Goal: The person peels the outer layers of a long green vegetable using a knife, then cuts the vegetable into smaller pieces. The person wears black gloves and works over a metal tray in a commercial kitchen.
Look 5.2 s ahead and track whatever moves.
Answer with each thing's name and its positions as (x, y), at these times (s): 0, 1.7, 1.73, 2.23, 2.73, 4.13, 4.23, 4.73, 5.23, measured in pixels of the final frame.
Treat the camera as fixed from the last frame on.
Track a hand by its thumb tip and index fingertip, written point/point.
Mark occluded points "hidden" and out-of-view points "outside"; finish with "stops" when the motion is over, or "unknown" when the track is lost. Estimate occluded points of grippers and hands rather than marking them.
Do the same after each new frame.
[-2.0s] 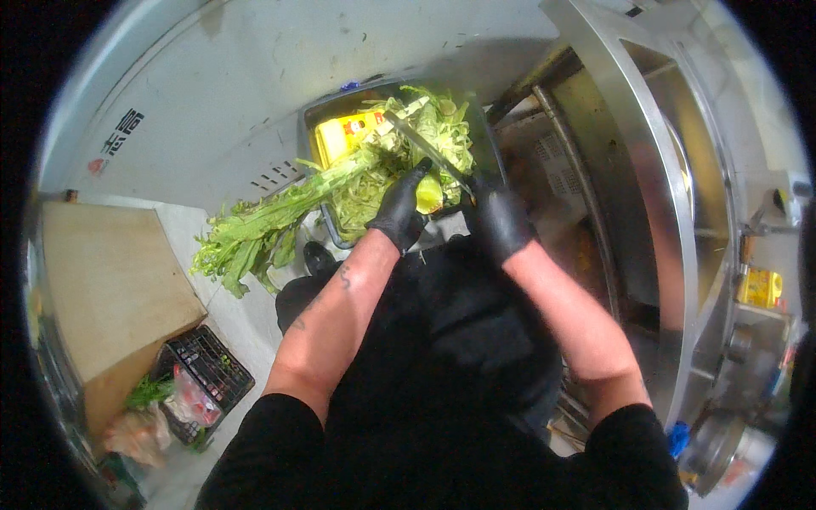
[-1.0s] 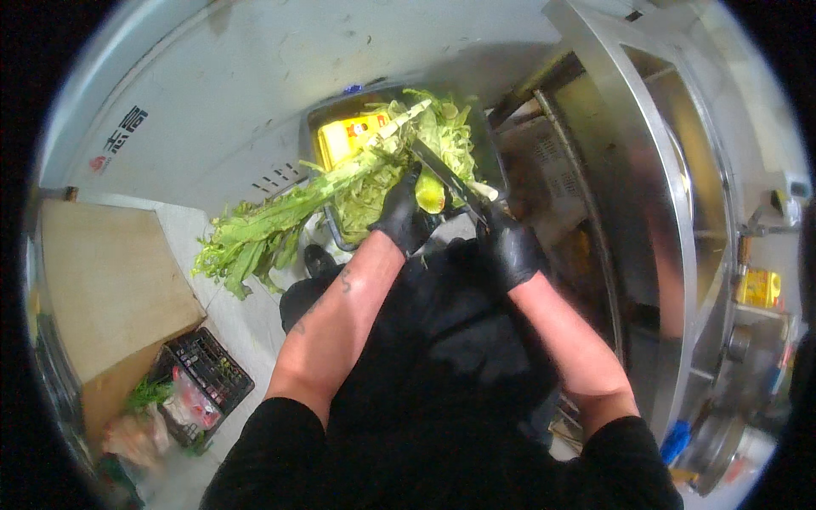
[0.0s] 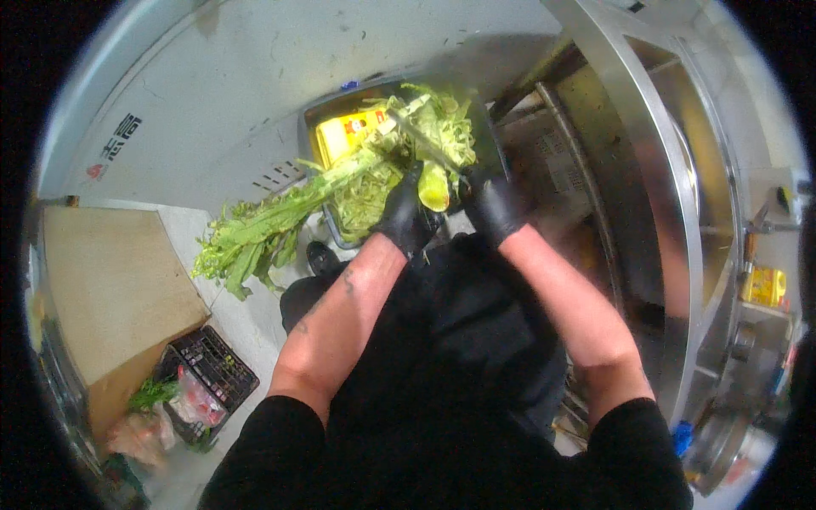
dark steel cleaver: (423, 142) (417, 131) (416, 133) (407, 180) (423, 132) (422, 132) (417, 139) (397, 181) (396, 185)
thick green celtuce stalk: (433, 171) (430, 168) (430, 168) (428, 158) (432, 167) (429, 164) (427, 164) (427, 154) (428, 156)
right hand: (464, 184)/(462, 172) (455, 173)/(455, 165) (456, 177)/(456, 169) (463, 212)/(457, 202) (460, 168)/(458, 166) (462, 169)/(460, 169) (461, 179)/(459, 175) (456, 236)/(453, 201) (454, 229)/(451, 201)

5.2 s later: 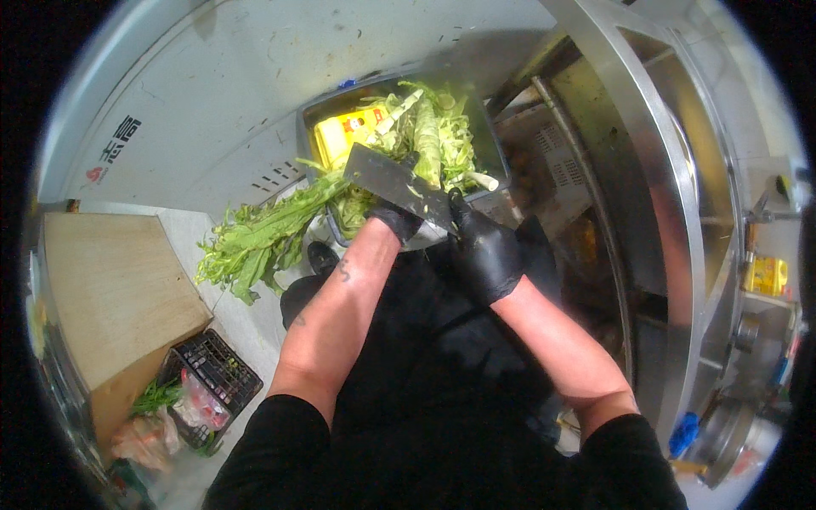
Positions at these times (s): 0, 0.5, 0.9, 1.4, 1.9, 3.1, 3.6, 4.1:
dark steel cleaver: (398, 185) (412, 161) (409, 135) (408, 168) (399, 158) (380, 171) (384, 171) (408, 165)
left hand: (425, 165)/(432, 156) (423, 159)/(440, 156) (423, 160)/(441, 158) (415, 156)/(436, 150) (419, 160)/(441, 156) (430, 157)/(440, 151) (411, 150)/(431, 148) (409, 144)/(431, 138)
right hand: (457, 227)/(453, 200) (463, 200)/(456, 184) (452, 163)/(451, 158) (461, 195)/(460, 187) (455, 184)/(450, 174) (446, 215)/(438, 184) (443, 219)/(440, 183) (459, 204)/(461, 178)

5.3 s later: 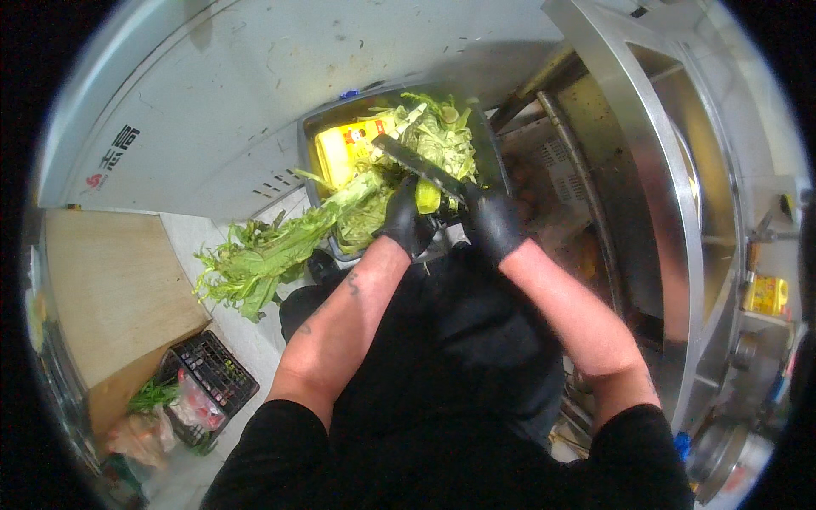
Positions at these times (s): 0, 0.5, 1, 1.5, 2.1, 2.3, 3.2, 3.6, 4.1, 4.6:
dark steel cleaver: (416, 162) (409, 162) (408, 168) (404, 181) (427, 146) (413, 162) (413, 172) (410, 147) (424, 125) (409, 175)
thick green celtuce stalk: (428, 182) (427, 185) (429, 190) (430, 165) (436, 177) (432, 185) (432, 168) (436, 178) (435, 165) (430, 164)
left hand: (417, 172)/(434, 167) (416, 171)/(435, 168) (419, 171)/(438, 171) (429, 178)/(448, 177) (430, 168)/(452, 166) (426, 169)/(449, 165) (420, 173)/(440, 167) (429, 173)/(449, 167) (425, 172)/(441, 174) (417, 177)/(435, 174)
right hand: (460, 198)/(455, 188) (458, 193)/(452, 187) (455, 205)/(452, 197) (457, 226)/(455, 213) (461, 176)/(454, 169) (463, 193)/(458, 183) (463, 205)/(459, 192) (453, 177)/(452, 168) (455, 142)/(453, 138) (463, 207)/(455, 199)

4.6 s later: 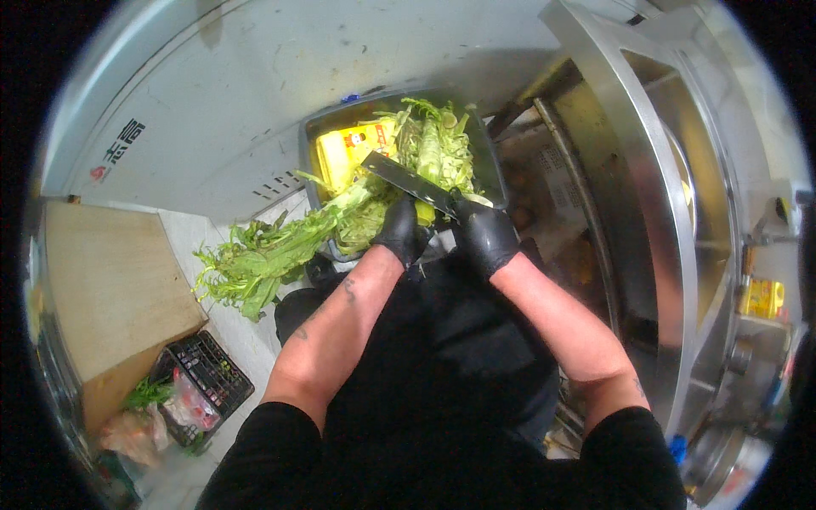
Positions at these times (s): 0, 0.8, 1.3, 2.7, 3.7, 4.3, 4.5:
dark steel cleaver: (408, 181) (406, 175) (405, 155) (418, 128) (398, 175) (416, 145) (401, 171)
thick green celtuce stalk: (428, 171) (432, 170) (435, 177) (419, 177) (416, 196) stops
left hand: (415, 183)/(433, 181) (422, 185)/(438, 184) (426, 189)/(441, 186) (412, 187)/(423, 194) (403, 186)/(425, 185) (404, 205)/(426, 212) (406, 201)/(425, 203)
right hand: (460, 213)/(452, 205) (457, 203)/(449, 193) (449, 187)/(447, 176) (440, 152)/(451, 160) (446, 202)/(441, 191) (446, 170)/(447, 168) (448, 201)/(446, 196)

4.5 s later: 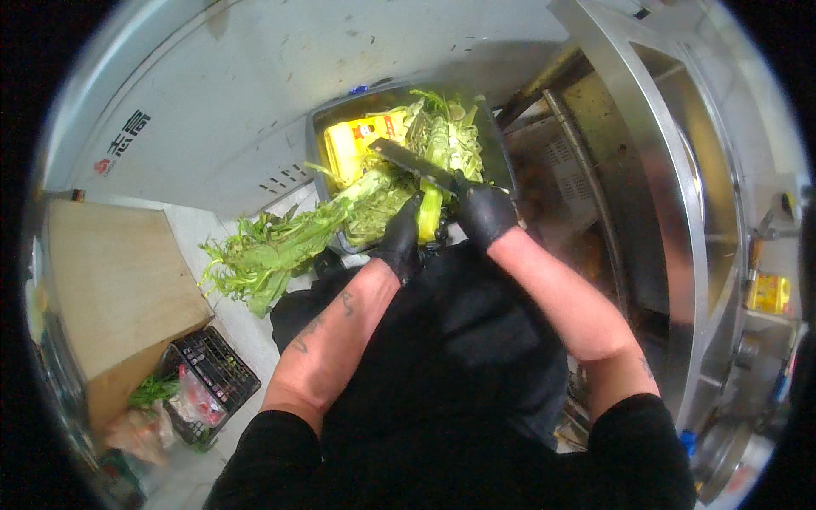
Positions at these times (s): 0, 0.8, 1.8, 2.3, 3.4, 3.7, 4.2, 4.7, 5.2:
dark steel cleaver: (413, 163) (405, 172) (423, 141) (411, 138) (387, 185) (395, 173) (399, 149) (401, 152) (416, 158)
thick green celtuce stalk: (432, 189) (435, 192) (437, 187) (434, 186) (426, 180) (428, 182) (432, 170) (433, 169) (437, 182)
left hand: (418, 193)/(437, 196) (420, 195)/(439, 204) (423, 202)/(440, 214) (421, 204)/(438, 214) (409, 185)/(431, 182) (412, 186)/(434, 188) (420, 176)/(439, 176) (427, 168)/(447, 168) (429, 171)/(447, 176)
right hand: (461, 194)/(459, 190) (458, 198)/(454, 188) (461, 159)/(456, 156) (453, 167)/(453, 165) (449, 217)/(443, 208) (452, 207)/(444, 189) (451, 185)/(447, 169) (448, 188)/(451, 171) (460, 186)/(456, 176)

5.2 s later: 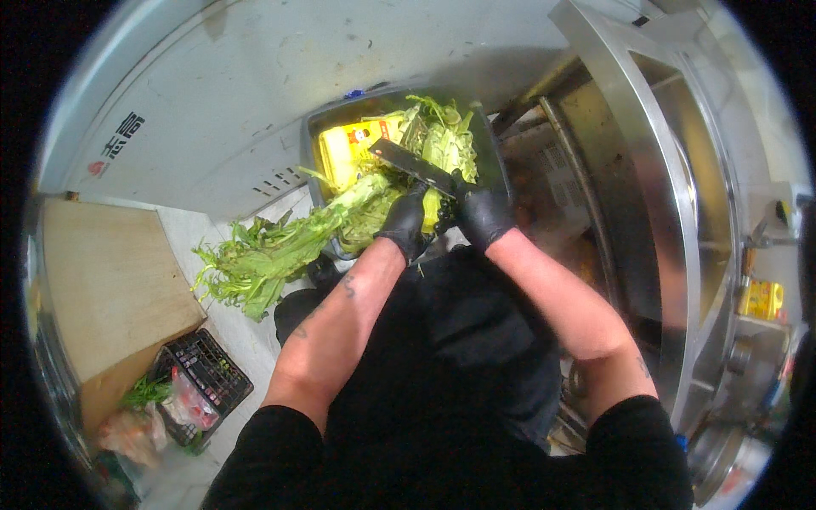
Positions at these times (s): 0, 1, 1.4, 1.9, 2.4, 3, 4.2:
dark steel cleaver: (412, 164) (420, 159) (390, 193) (387, 194) (398, 193) (400, 187) (410, 150)
left hand: (425, 178)/(443, 183) (418, 196)/(432, 204) (406, 188)/(420, 189) (405, 183)/(426, 180) (410, 182)/(428, 181) (414, 185)/(430, 183) (422, 168)/(442, 171)
right hand: (455, 193)/(452, 183) (458, 192)/(455, 187) (441, 226)/(437, 210) (444, 223)/(435, 199) (450, 223)/(442, 206) (452, 219)/(444, 196) (457, 190)/(453, 184)

